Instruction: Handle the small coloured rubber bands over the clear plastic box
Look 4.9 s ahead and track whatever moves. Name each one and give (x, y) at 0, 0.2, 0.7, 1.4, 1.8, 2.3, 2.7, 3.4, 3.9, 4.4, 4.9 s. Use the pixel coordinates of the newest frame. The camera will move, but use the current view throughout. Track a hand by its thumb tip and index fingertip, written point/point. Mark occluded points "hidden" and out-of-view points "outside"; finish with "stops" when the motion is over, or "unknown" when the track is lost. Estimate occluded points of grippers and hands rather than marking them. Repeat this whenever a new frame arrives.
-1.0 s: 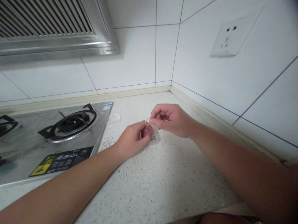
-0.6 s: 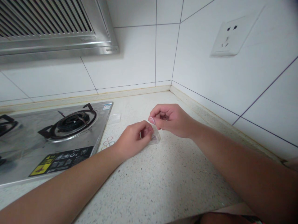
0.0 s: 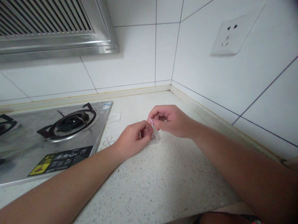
right hand: (150, 122)/(150, 123) (151, 123)/(150, 124) (155, 121)/(155, 123) (154, 125)/(155, 126) (154, 126)/(154, 126) (154, 126)/(154, 126) (153, 127)/(154, 126) (153, 128)/(154, 128) stops

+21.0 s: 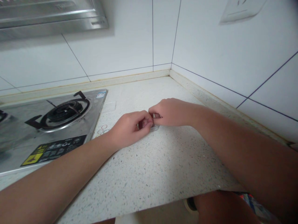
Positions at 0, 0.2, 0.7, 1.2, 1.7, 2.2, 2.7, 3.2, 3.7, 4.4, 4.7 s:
clear plastic compartment box: (152, 127) (153, 127) (151, 126) (148, 121) (147, 119) (146, 118) (147, 119) (146, 118) (144, 109) (143, 101) (142, 96)
left hand: (149, 126)/(150, 126) (149, 126)/(151, 126) (146, 120)/(148, 119) (149, 118)/(150, 114) (153, 126)/(151, 114) (152, 122)/(151, 116) (152, 122)/(151, 116) (152, 121)/(150, 116) (146, 113)/(145, 106) (140, 107)/(138, 99) (135, 104)/(136, 94)
right hand: (153, 121)/(155, 121) (154, 121)/(155, 121) (153, 119)/(157, 121) (153, 115)/(157, 117) (155, 113)/(158, 116) (153, 108)/(154, 111) (155, 105)/(155, 109) (155, 105)/(155, 107) (158, 106)/(148, 100) (148, 107)/(148, 99) (147, 103)/(149, 97)

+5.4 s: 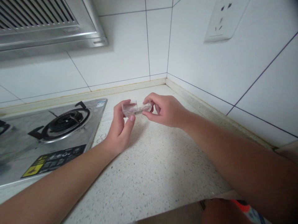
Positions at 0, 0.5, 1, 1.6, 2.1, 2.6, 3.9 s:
clear plastic compartment box: (137, 108) (138, 109) (138, 110) (142, 116) (146, 124) (149, 127) (149, 130)
left hand: (134, 118)/(130, 102) (135, 117)/(132, 103) (134, 117)/(132, 104) (140, 118)/(136, 107) (147, 128)/(150, 116) (148, 136)/(148, 121) (110, 131)/(113, 128)
right hand: (145, 114)/(146, 107) (145, 114)/(146, 107) (145, 114)/(146, 108) (151, 119)/(150, 113) (152, 133)/(146, 109) (155, 139)/(151, 123) (148, 115)/(150, 121)

